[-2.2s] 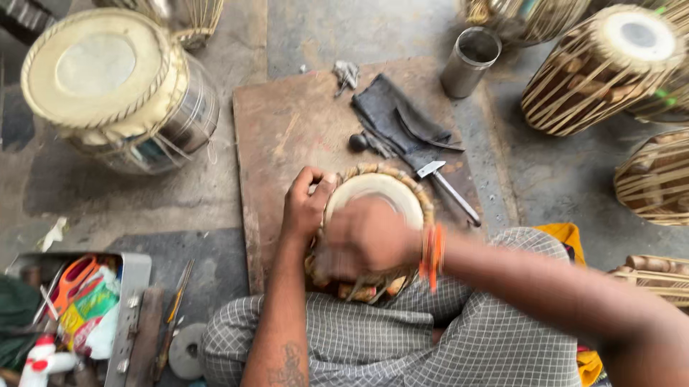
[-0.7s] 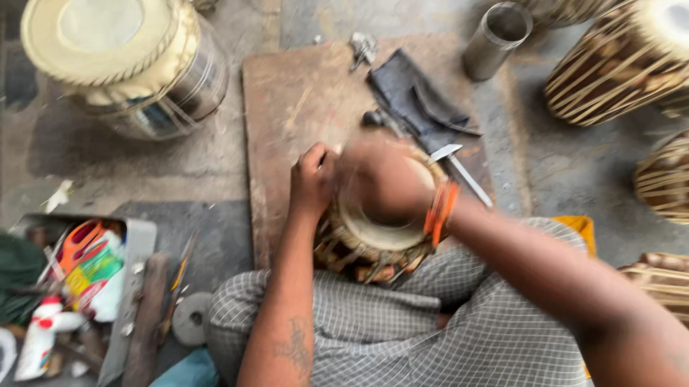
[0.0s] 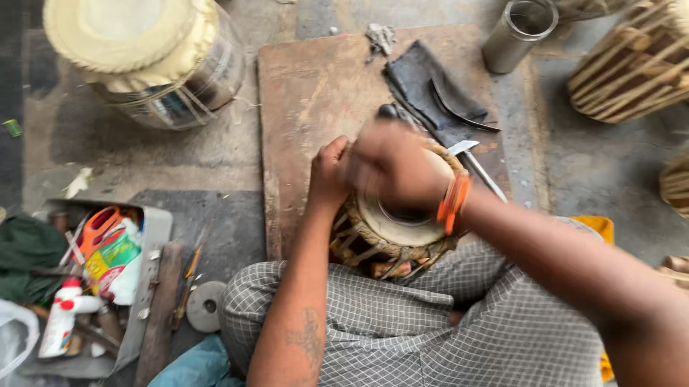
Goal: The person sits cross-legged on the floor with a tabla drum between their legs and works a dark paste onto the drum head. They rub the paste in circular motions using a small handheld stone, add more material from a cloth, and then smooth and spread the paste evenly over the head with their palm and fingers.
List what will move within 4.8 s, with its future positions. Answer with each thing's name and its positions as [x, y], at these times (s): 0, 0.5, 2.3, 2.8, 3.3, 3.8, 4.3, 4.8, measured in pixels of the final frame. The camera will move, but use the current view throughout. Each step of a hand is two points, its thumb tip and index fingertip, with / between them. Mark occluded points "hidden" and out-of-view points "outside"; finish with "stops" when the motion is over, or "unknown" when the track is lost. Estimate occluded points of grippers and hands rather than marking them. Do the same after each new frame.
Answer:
right hand: [350, 183]/[365, 169] [358, 219]/[353, 206] [374, 201]/[384, 192] [375, 198]/[391, 192] [381, 196]/[390, 184] [379, 232]/[391, 213] [372, 197]/[384, 181] [363, 240]/[366, 221]

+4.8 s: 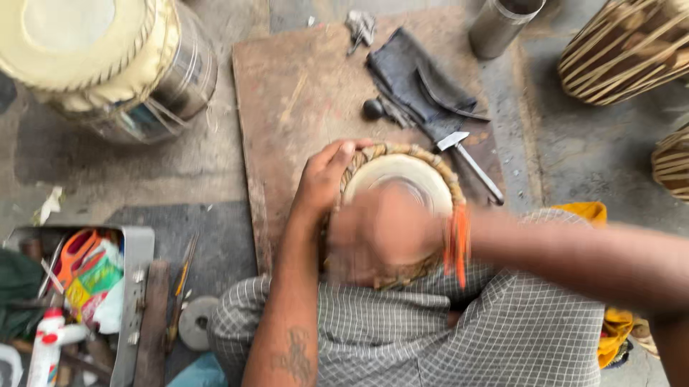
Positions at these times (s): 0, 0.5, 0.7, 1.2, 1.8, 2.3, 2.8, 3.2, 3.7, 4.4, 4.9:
small wooden tabla with black center: [394, 215] [394, 214] [397, 214] [389, 216] [389, 210] [384, 216] [385, 208] [381, 210] [381, 207] [381, 208] [378, 203]
left hand: [350, 144]/[367, 146] [351, 143]/[368, 146] [356, 147]/[368, 147] [351, 144]/[362, 145] [345, 152]/[336, 157] [346, 149]/[336, 154] [337, 150]/[328, 149] [397, 183]/[384, 170] [411, 149]/[409, 145] [415, 164]/[414, 158] [435, 188]/[436, 182]
right hand: [350, 251]/[353, 231] [361, 226]/[365, 210] [376, 238]/[383, 219] [391, 195]/[399, 182] [363, 250]/[360, 237] [368, 197]/[362, 184] [350, 229]/[356, 217] [409, 159]/[403, 130] [429, 159]/[412, 142] [425, 153]/[405, 138] [431, 154]/[411, 138]

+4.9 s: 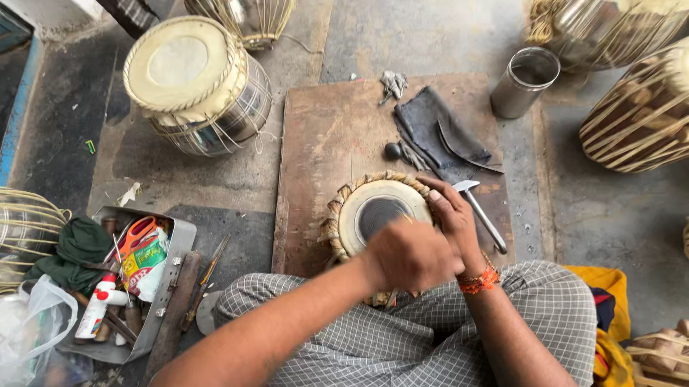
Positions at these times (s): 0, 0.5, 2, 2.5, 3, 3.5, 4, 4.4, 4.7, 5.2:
smooth black oval polishing stone: hidden hidden hidden hidden hidden hidden hidden [453, 352] [439, 348] [459, 315]
left hand: [432, 226]/[433, 222] [434, 208]/[436, 206] [441, 230]/[443, 229] [441, 206]/[440, 203] [443, 224]/[439, 221] [449, 213]/[442, 209] [511, 371]/[500, 364] [425, 299]/[399, 247] [377, 292]/[344, 235] [415, 307]/[405, 253]
right hand: [434, 197]/[420, 181] [434, 197]/[421, 184] [434, 214]/[431, 186] [440, 205]/[433, 183] [434, 211]/[430, 181] [433, 207]/[431, 178] [471, 223]/[458, 200] [451, 323]/[440, 328] [443, 316]/[430, 319] [475, 293]/[448, 290]

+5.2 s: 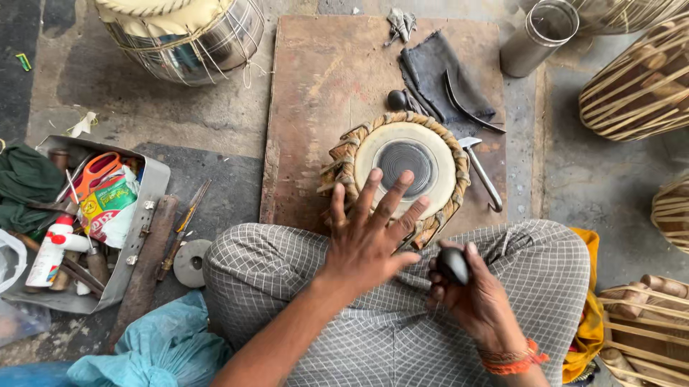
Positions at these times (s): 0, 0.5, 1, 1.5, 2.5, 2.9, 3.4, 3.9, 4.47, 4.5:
small wooden tabla with black center: [397, 181] [395, 183] [403, 185] [400, 195] [394, 188] [397, 189] [396, 188] [394, 189] [390, 181] [389, 180]
smooth black oval polishing stone: [453, 266] [463, 149] hidden hidden hidden hidden hidden hidden hidden hidden
left hand: [419, 256]/[421, 199] [398, 233]/[391, 174] [401, 118]/[406, 118] [395, 129]/[401, 123] [369, 118]/[356, 122] [376, 125]/[383, 113] [367, 119]/[382, 120] [364, 116]/[378, 119] [368, 94]/[372, 93] [368, 93]/[371, 90]
right hand: [471, 245]/[443, 242] [438, 161]/[451, 157] [380, 204]/[384, 185] [384, 168]/[394, 152] [370, 158]/[381, 140] [360, 198]/[367, 180] [358, 175]/[367, 159] [363, 173]/[362, 160] [366, 143]/[382, 140] [367, 132]/[385, 131]

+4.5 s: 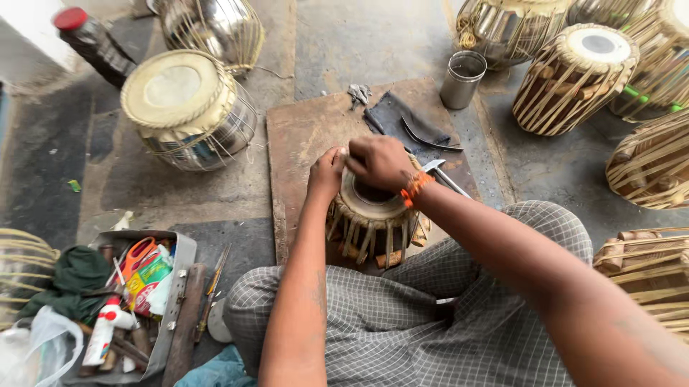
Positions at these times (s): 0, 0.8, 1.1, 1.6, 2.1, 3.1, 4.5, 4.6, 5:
small wooden tabla with black center: [377, 210] [373, 210] [381, 221] [384, 212] [387, 224] [380, 222] [372, 218] stops
left hand: [342, 147]/[345, 145] [342, 158]/[348, 160] [353, 175]/[351, 179] [371, 180]/[376, 182] [338, 184]/[339, 190] [412, 185]/[416, 185] [384, 180]/[376, 185] [378, 177]/[370, 182] [388, 179]/[380, 187]
right hand: [344, 170]/[358, 167] [355, 198]/[360, 188] [353, 225]/[360, 216] [372, 263]/[370, 250] [351, 215]/[354, 205] [390, 175]/[381, 170] [392, 174]/[381, 169] stops

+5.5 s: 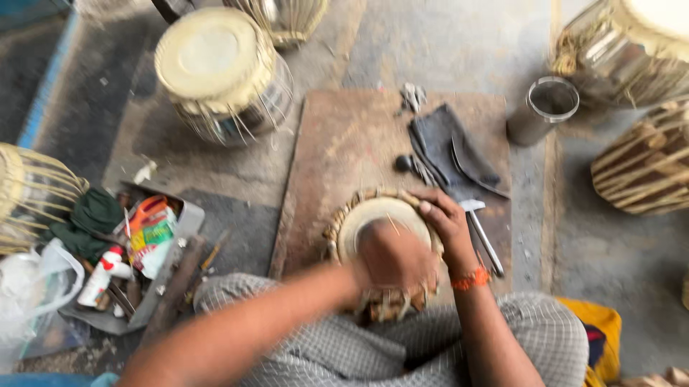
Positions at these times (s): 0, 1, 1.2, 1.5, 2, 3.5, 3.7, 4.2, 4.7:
smooth black oval polishing stone: hidden hidden hidden [305, 213] [336, 198] hidden hidden [372, 213] [416, 230]
left hand: [402, 203]/[390, 209] [437, 229]/[427, 229] [397, 182]/[397, 182] [304, 180]/[304, 185] [339, 173]/[340, 180] [340, 209]/[335, 196] [341, 195]/[339, 186] [384, 208]/[386, 193] [378, 193]/[383, 176]
right hand: [424, 208]/[412, 197] [427, 203]/[415, 194] [433, 210]/[425, 195] [411, 301]/[428, 248] [395, 317]/[407, 252] [416, 290]/[433, 238] [401, 298]/[414, 244] [381, 311]/[389, 253] [401, 242]/[415, 229]

